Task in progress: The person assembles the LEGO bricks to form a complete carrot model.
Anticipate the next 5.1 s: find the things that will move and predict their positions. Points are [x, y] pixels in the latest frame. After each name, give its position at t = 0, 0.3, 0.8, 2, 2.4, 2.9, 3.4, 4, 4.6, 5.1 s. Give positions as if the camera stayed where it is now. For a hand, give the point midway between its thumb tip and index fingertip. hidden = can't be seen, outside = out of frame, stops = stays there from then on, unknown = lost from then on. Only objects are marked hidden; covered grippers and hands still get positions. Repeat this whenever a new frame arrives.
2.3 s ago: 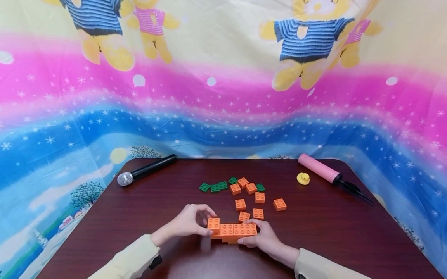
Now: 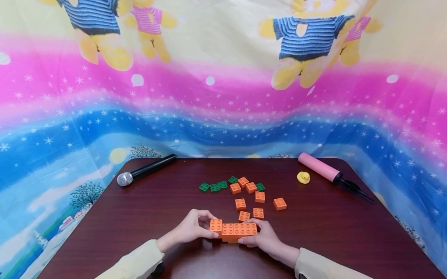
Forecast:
orange square brick: [258, 212] [258, 212] [258, 212] [258, 212] [258, 212] [258, 212] [257, 214] [258, 212] [254, 222] [250, 223]
right hand: [235, 232] [236, 231] [236, 231] [248, 232] [260, 218] [254, 211] [253, 212] [253, 209] [250, 220] [247, 220]

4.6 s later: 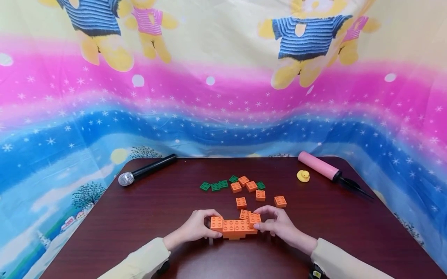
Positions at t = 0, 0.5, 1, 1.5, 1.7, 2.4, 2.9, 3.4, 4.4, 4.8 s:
left hand: [219, 227] [220, 227] [223, 226] [223, 226] [223, 226] [223, 226] [223, 227] [223, 226] [223, 227] [219, 212]

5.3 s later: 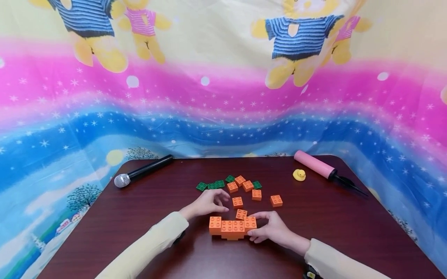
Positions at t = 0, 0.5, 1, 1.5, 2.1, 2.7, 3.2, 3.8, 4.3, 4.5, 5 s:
orange square brick: [237, 202] [237, 202] [237, 202] [231, 199] [224, 202] [226, 218] [224, 220] stops
left hand: [226, 204] [231, 200] [233, 203] [228, 200] [221, 203] [224, 219] stops

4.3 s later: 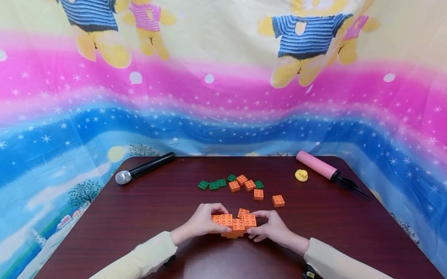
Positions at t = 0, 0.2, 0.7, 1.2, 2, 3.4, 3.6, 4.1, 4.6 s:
left hand: [227, 222] [226, 222] [227, 222] [226, 223] [226, 225] [222, 224] [221, 225] stops
right hand: [243, 222] [243, 223] [244, 222] [243, 222] [244, 222] [247, 222] [249, 220] [242, 215] [241, 211]

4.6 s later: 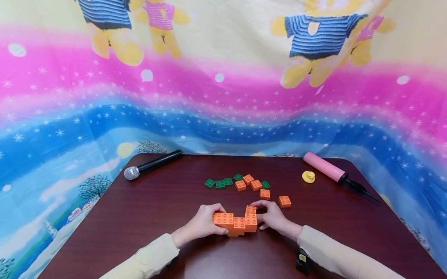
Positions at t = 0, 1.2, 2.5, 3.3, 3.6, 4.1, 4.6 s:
orange square brick: [251, 211] [242, 212] [240, 218] stops
right hand: [248, 210] [237, 210] [234, 219] stops

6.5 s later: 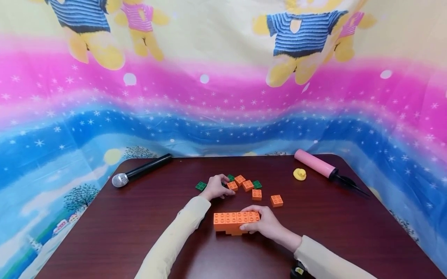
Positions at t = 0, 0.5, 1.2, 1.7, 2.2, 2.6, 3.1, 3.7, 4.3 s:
orange square brick: [232, 186] [231, 185] [223, 201] [224, 213] stops
left hand: [229, 187] [227, 185] [219, 201] [221, 214] [225, 216] stops

